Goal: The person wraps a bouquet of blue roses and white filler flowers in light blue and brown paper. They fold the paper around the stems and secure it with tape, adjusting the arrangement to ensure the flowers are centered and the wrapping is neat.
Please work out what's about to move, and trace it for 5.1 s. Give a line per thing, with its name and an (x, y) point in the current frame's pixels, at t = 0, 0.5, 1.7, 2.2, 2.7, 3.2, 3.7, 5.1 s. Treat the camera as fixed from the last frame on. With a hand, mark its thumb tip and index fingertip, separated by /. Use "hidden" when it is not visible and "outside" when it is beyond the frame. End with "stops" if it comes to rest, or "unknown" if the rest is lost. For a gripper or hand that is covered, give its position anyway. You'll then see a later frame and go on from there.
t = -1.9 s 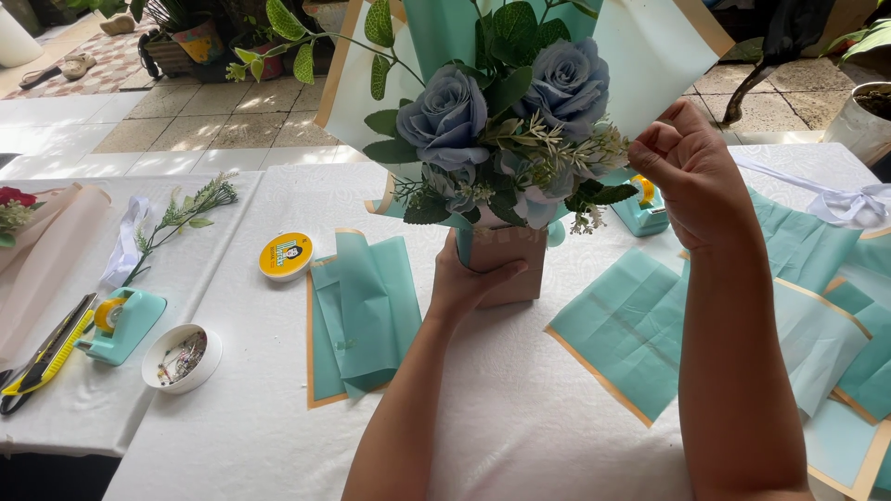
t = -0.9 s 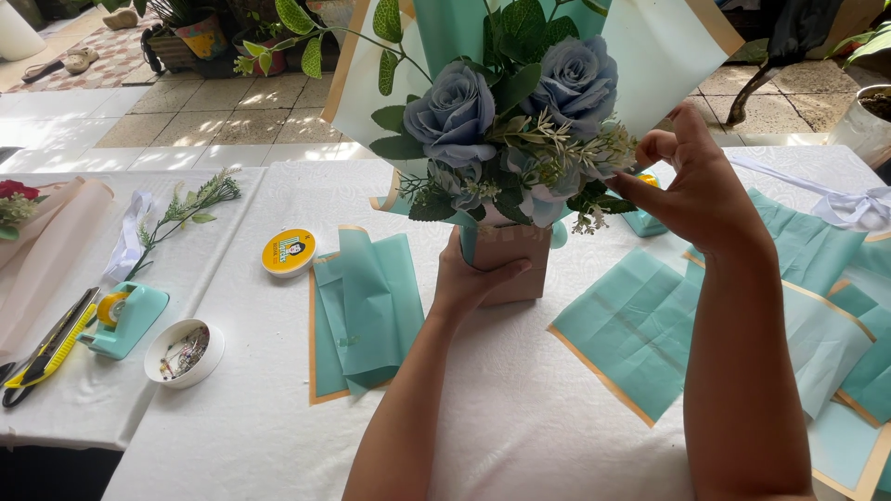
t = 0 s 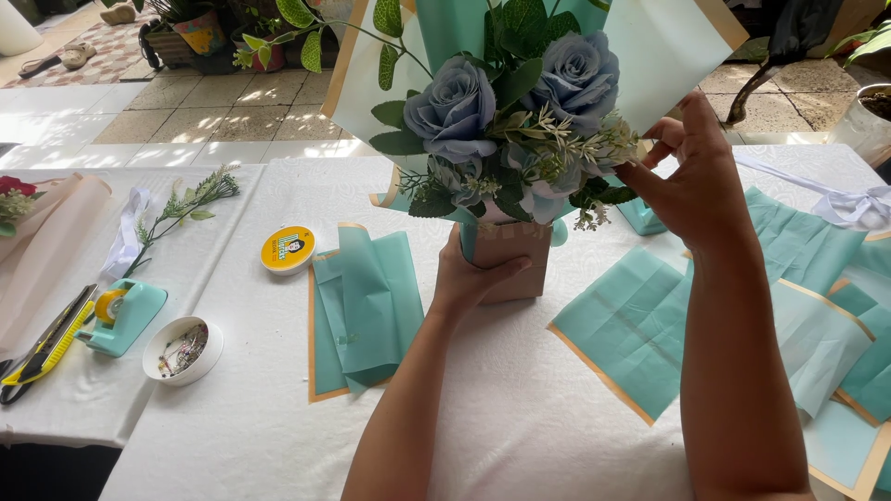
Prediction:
blue rose bouquet with cardboard base: (514, 141) (512, 141) (515, 141) (511, 141) (476, 138) (473, 177) (471, 162) (480, 158)
left hand: (524, 264)/(489, 234) (524, 264)/(489, 234) (521, 265)/(488, 228) (521, 266)/(487, 231) (518, 277)/(490, 232) (509, 280)/(506, 258) (507, 272)/(493, 236) (515, 276)/(496, 236)
right hand: (616, 171)/(663, 133) (618, 163)/(662, 111) (640, 136)/(702, 69) (644, 173)/(639, 151) (602, 203)/(601, 171) (657, 246)/(644, 170) (650, 203)/(642, 161) (663, 163)/(689, 104)

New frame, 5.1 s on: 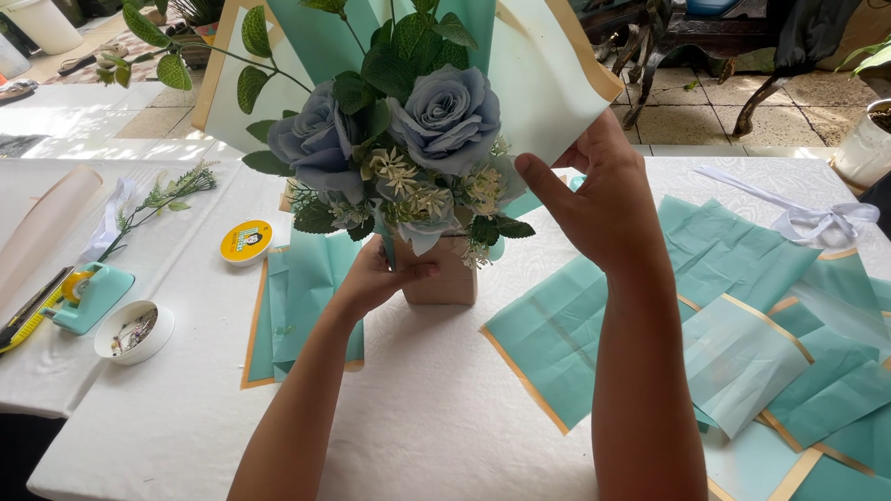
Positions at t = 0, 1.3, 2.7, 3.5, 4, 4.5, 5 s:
blue rose bouquet with cardboard base: (406, 160) (425, 118) (457, 128) (456, 112) (448, 95) (412, 110) (378, 105)
small folded teal paper with gold edge: hidden (626, 124) (557, 145) (556, 136) (541, 118) (511, 142) (459, 141)
left hand: (438, 278)/(426, 238) (424, 262)/(424, 228) (445, 219)/(398, 174) (415, 217)/(405, 193) (417, 213)/(397, 193) (426, 229)/(417, 217) (410, 222)/(407, 222)
right hand: (524, 167)/(549, 109) (531, 147)/(533, 133) (463, 217)/(496, 190) (468, 226)/(496, 189) (464, 230)/(496, 186) (495, 186)/(493, 164) (437, 232)/(451, 168)

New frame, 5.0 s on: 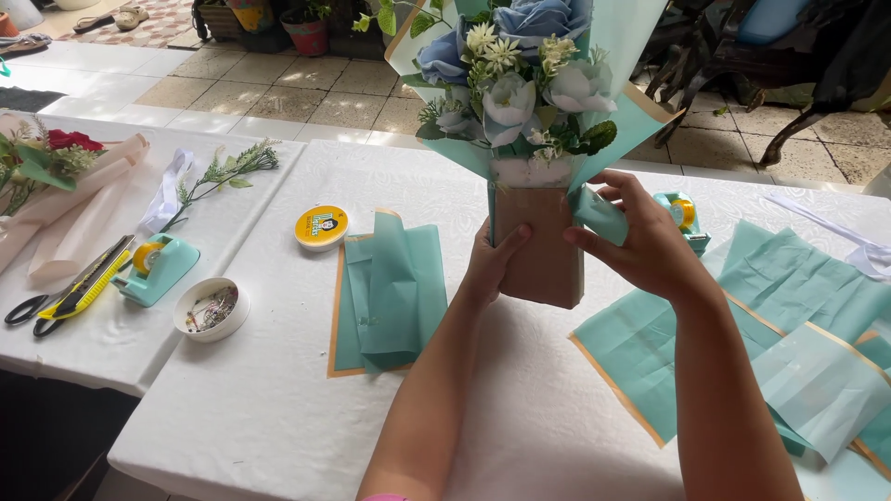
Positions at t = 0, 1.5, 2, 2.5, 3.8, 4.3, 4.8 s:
blue rose bouquet with cardboard base: (523, 106) (547, 118) (503, 114) (498, 119) (526, 126) (520, 127) (514, 134)
small folded teal paper with gold edge: (613, 150) (640, 173) (548, 183) (512, 219) (588, 222) (583, 228) (580, 239)
left hand: (542, 224)/(525, 223) (550, 238)/(530, 225) (491, 234)/(520, 234) (490, 243)/(516, 245) (554, 213)/(568, 202) (561, 202)/(563, 201) (573, 208)/(555, 203)
right hand: (574, 237)/(594, 176) (616, 215)/(601, 216) (599, 224)/(594, 208) (532, 287)/(541, 203) (607, 261)/(642, 220) (603, 264)/(632, 222) (598, 262)/(626, 224)

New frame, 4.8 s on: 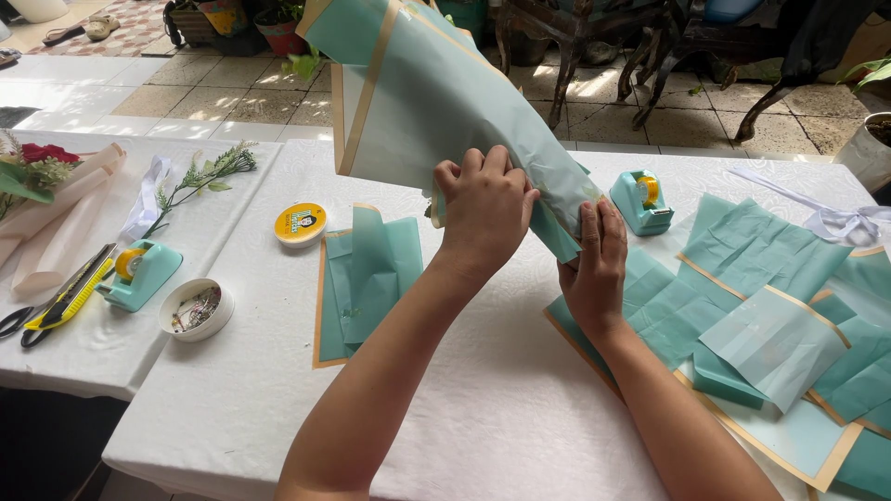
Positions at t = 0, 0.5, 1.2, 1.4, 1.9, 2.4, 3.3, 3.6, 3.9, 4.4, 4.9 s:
blue rose bouquet with cardboard base: (476, 122) (481, 120) (501, 101) (503, 117) (496, 131) (432, 121) (469, 132) (465, 128) (463, 129) (472, 129) (522, 116)
small folded teal paper with gold edge: (543, 220) (532, 235) (603, 164) (599, 184) (585, 195) (613, 197) (554, 169) (556, 167) (562, 166) (547, 170) (556, 197)
left hand: (534, 190)/(518, 186) (520, 204)/(514, 202) (504, 229)/(486, 207) (507, 246)/(487, 225) (496, 248)/(469, 228) (467, 228)/(446, 223) (482, 242)/(460, 228) (487, 242)/(464, 229) (483, 242)/(460, 229) (487, 242)/(462, 224) (496, 228)/(476, 197)
right hand: (566, 242)/(587, 203) (565, 250)/(583, 203) (533, 305)/(526, 250) (607, 238)/(597, 195) (571, 233)/(572, 216) (566, 227)/(559, 211) (527, 201)/(529, 168) (526, 205)/(535, 171) (527, 212)/(532, 183) (524, 213)/(527, 173) (543, 200)/(549, 156)

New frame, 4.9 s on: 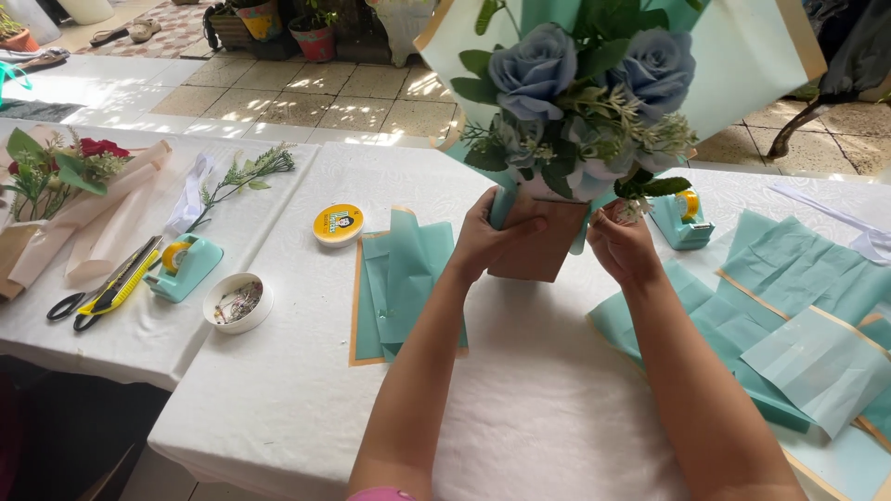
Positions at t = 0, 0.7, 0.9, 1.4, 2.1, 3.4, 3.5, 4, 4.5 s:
blue rose bouquet with cardboard base: (574, 125) (566, 130) (564, 131) (565, 125) (563, 128) (560, 116) stops
small folded teal paper with gold edge: (601, 206) (645, 189) (663, 180) (615, 189) (590, 192) (600, 176) (596, 178) (605, 170) (624, 162)
left hand: (542, 233)/(521, 203) (542, 213)/(521, 194) (553, 211)/(506, 175) (570, 200)/(502, 169) (573, 197)/(508, 171) (593, 186)/(506, 150) (592, 184)/(506, 151) (596, 178)/(508, 151) (591, 174)/(504, 148)
right hand: (588, 208)/(596, 166) (626, 196)/(625, 188) (627, 203)/(625, 179) (622, 197)/(623, 168) (589, 174)/(586, 157) (585, 180)/(597, 150) (589, 191)/(597, 166) (591, 178)/(602, 151) (596, 170)/(596, 149)

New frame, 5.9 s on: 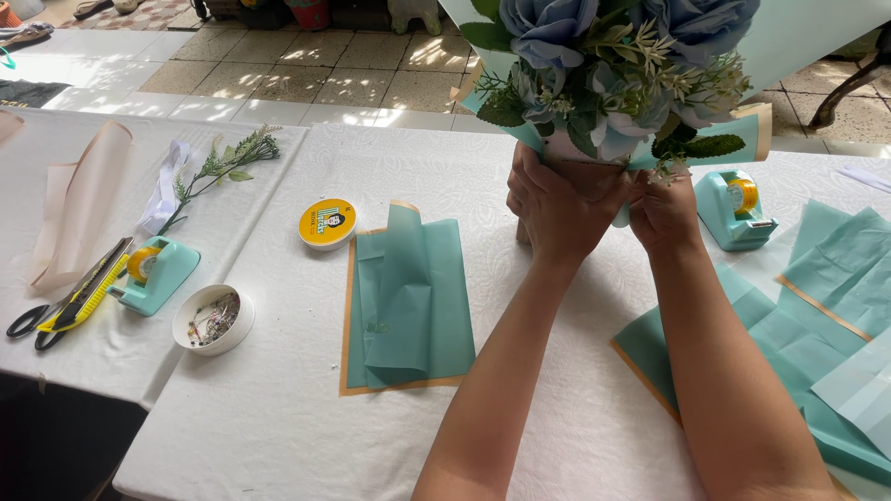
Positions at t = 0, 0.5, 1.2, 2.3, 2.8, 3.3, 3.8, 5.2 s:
blue rose bouquet with cardboard base: (601, 86) (600, 86) (596, 89) (591, 87) (594, 87) (596, 90) (637, 87) (568, 257)
small folded teal paper with gold edge: (689, 150) (690, 154) (690, 156) (693, 165) (677, 187) (696, 187) (759, 190) (729, 377)
left hand: (631, 180)/(526, 137) (630, 180)/(525, 140) (627, 180)/(524, 141) (627, 179)/(521, 137) (624, 171)/(523, 143) (608, 186)/(520, 146) (616, 194)/(574, 165) (674, 422)/(683, 404)
right hand: (627, 160)/(638, 134) (624, 145)/(634, 117) (628, 143)/(621, 128) (617, 169)/(620, 146) (612, 167)/(619, 146) (619, 178)/(636, 150) (745, 192)/(762, 177) (689, 413)/(703, 373)

